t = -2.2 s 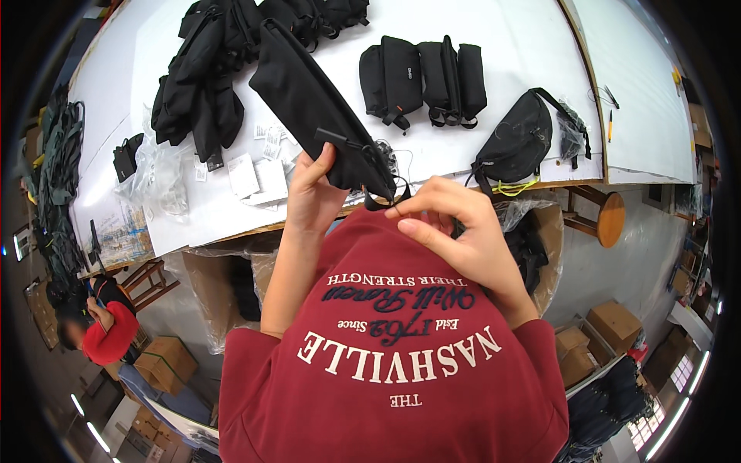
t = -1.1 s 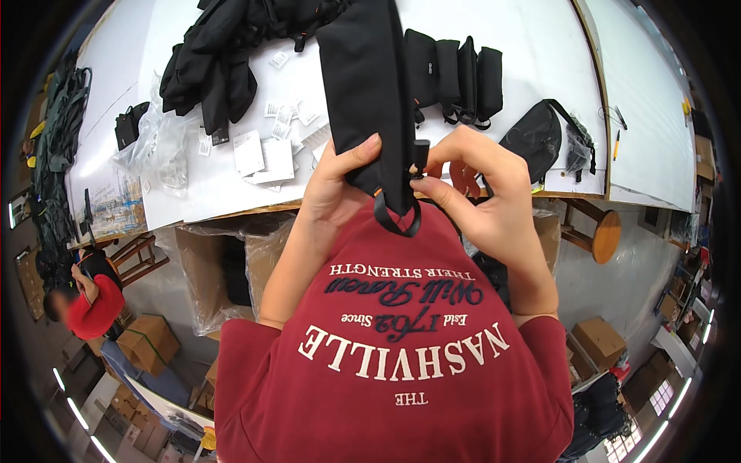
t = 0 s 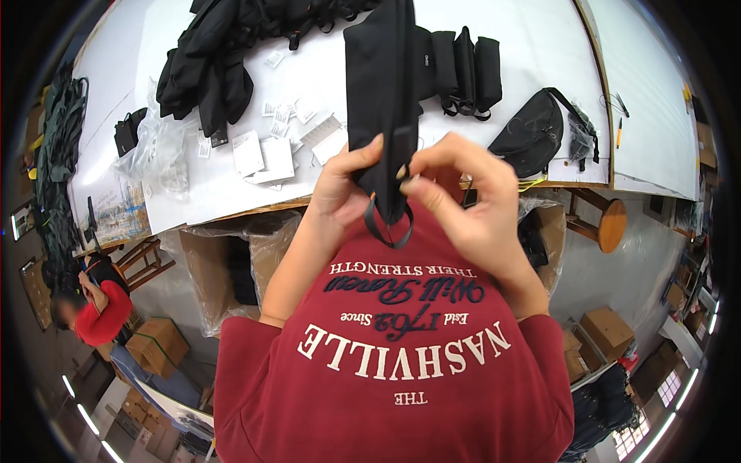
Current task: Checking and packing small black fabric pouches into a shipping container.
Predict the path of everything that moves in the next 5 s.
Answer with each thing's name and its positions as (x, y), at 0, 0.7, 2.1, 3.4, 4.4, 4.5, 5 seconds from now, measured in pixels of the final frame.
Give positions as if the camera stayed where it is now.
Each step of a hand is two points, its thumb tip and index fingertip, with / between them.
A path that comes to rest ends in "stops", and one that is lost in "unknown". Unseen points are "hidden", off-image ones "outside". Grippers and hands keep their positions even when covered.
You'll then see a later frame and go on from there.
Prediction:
black fabric pouch: (384, 104) (400, 100) (442, 151) (490, 72) (450, 52) (450, 50) (450, 57)
black fabric pouch: (424, 63) (424, 63) (424, 63) (429, 51) (380, 35) (377, 35) (369, 56)
left hand: (381, 143)/(398, 126) (370, 130)/(380, 116) (367, 105)/(382, 113) (438, 84)/(420, 54) (401, 70)/(393, 45) (404, 72)/(398, 46) (340, 23)/(320, 3)
right hand: (412, 183)/(417, 171) (406, 189)/(391, 140) (498, 154)/(486, 136) (471, 83)/(482, 75) (431, 67)/(452, 49) (432, 66)/(454, 47) (443, 60)/(462, 47)

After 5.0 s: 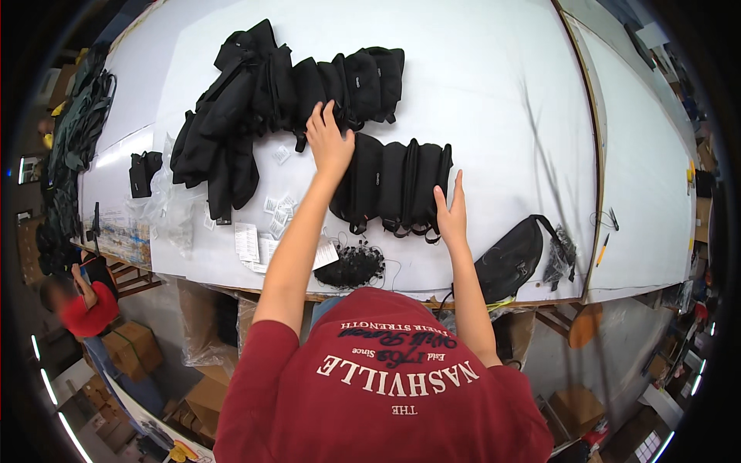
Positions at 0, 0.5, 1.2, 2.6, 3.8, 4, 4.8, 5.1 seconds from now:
black fabric pouch: (281, 83) (276, 75) (352, 317) (324, 392) (348, 253) (359, 272) (356, 281) (381, 258)
left hand: (347, 129)/(331, 104) (282, 107)/(280, 93) (319, 303)/(305, 265) (290, 364)/(281, 362) (329, 261)/(364, 261) (336, 257)/(364, 256) (347, 268)/(367, 267) (385, 272)/(373, 237)
right hand: (436, 187)/(460, 170) (461, 202)/(483, 182) (374, 330)/(361, 280) (380, 382)/(389, 376) (410, 309)/(408, 299) (380, 347)/(382, 335) (367, 344)/(375, 336) (401, 291)/(422, 257)

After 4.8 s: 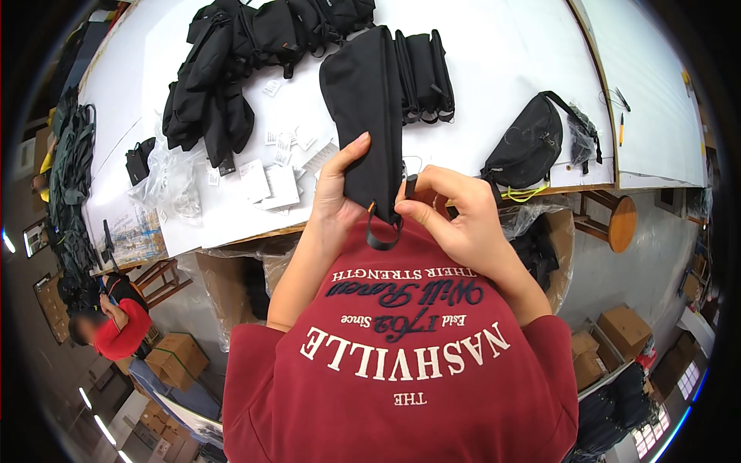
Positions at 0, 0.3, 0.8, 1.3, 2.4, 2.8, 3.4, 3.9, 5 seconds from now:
black fabric pouch: (368, 118) (392, 103) (441, 79) (456, 72) stops
black fabric pouch: (276, 28) (276, 28) (276, 28) (276, 28) (274, 26) (281, 39) (363, 174) (418, 201) (372, 237)
left hand: (359, 137)/(381, 134) (402, 134)/(381, 108) (459, 131)/(427, 89) (344, 102)/(326, 92) (295, 47)/(258, 50) (259, 66)/(253, 62) (298, 176)/(297, 169) (376, 194)/(349, 115) (325, 251)/(333, 231)
right hand: (402, 208)/(409, 197) (426, 149)/(438, 115) (445, 111)/(464, 92) (456, 75)/(456, 75) (471, 79)/(482, 66) (471, 75)/(475, 57) (427, 148)/(425, 135) (356, 142)/(344, 122) (451, 231)/(443, 224)

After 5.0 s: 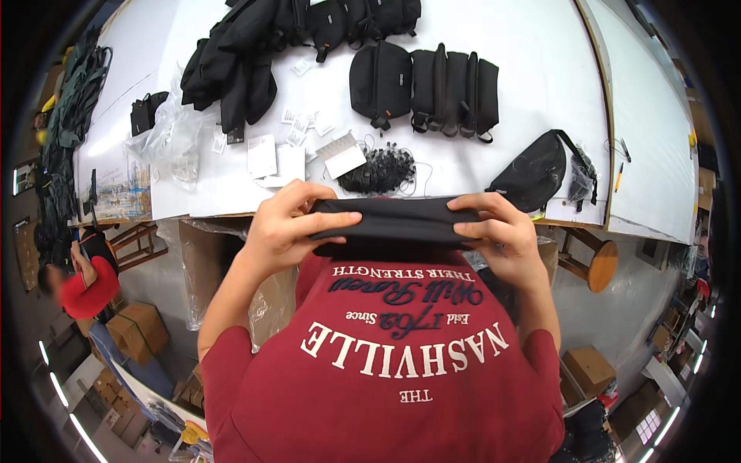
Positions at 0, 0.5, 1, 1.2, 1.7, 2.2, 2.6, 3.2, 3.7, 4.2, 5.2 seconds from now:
black fabric pouch: (396, 225) (396, 247) (397, 201) (398, 190) (449, 124) (446, 100) (445, 95) (460, 90) (467, 82) (504, 97) (499, 101)
left hand: (336, 234)/(353, 214) (328, 252)/(327, 245) (351, 160)/(351, 172) (345, 135)/(354, 153) (416, 169)/(417, 173) (460, 154)/(455, 148) (445, 141)/(446, 137) (445, 138)/(447, 131) (448, 146)/(449, 140) (359, 97)/(339, 82) (359, 30)/(340, 20)
right hand: (465, 235)/(461, 226) (462, 263)/(473, 252) (459, 174)/(464, 190) (454, 173)/(456, 185) (487, 145)/(475, 149) (489, 124)/(475, 130) (488, 120)/(477, 123) (481, 122)/(461, 116) (483, 121)/(463, 108) (512, 126)/(503, 124) (501, 129)/(501, 120)

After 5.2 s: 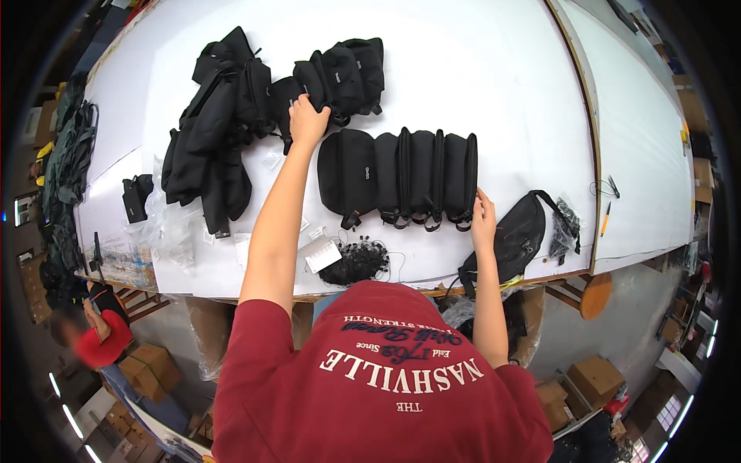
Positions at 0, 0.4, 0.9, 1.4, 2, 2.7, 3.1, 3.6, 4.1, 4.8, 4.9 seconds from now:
black fabric pouch: (310, 83) (291, 100) (373, 297) (361, 371) (348, 419) (349, 378) (361, 313) (384, 301) (386, 283) (528, 203) (516, 194)
left hand: (325, 106)/(306, 95) (284, 127)/(284, 120) (339, 289)/(344, 259) (338, 344)/(328, 317) (315, 413)/(315, 398) (319, 355)/(313, 357) (383, 361)/(383, 356) (378, 350)/(371, 337) (373, 341)/(368, 337) (483, 210)/(495, 193) (474, 205)/(485, 188)
right hand: (477, 199)/(477, 186) (493, 194)/(496, 181) (422, 251)/(467, 197) (419, 325)/(417, 311) (426, 408)/(423, 397) (425, 333)/(432, 316) (390, 303)/(387, 260) (413, 257)/(385, 257) (399, 254)/(382, 249) (535, 201)/(540, 189) (517, 185)/(531, 174)

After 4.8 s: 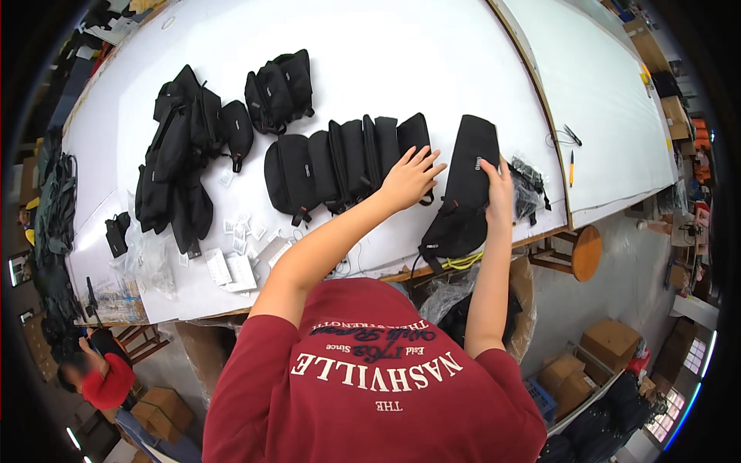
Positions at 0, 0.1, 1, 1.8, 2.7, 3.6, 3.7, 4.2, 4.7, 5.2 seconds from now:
black fabric pouch: (413, 137) (412, 140) (405, 153) stops
black fabric pouch: (474, 164) (462, 161) (419, 162) (422, 153) stops
black fabric pouch: (256, 102) (256, 102) (258, 95) (271, 165) (236, 244) (225, 246) (232, 242) (234, 239) (262, 254) (292, 318)
left hand: (432, 184)/(440, 164) (422, 181)/(430, 162) (275, 99)/(247, 102) (285, 201)/(284, 188) (250, 266)/(263, 257) (238, 259)/(246, 244) (242, 259)/(250, 243) (245, 255)/(248, 238) (254, 289)/(270, 265) (266, 319)/(247, 292)
right hand: (481, 161)/(486, 149) (461, 151)/(475, 138) (421, 163)/(432, 153) (290, 221)/(299, 169) (256, 301)/(253, 290) (263, 303)/(265, 296) (270, 299)/(272, 294) (276, 298)/(278, 291) (306, 286)/(286, 266) (334, 308)/(330, 258)

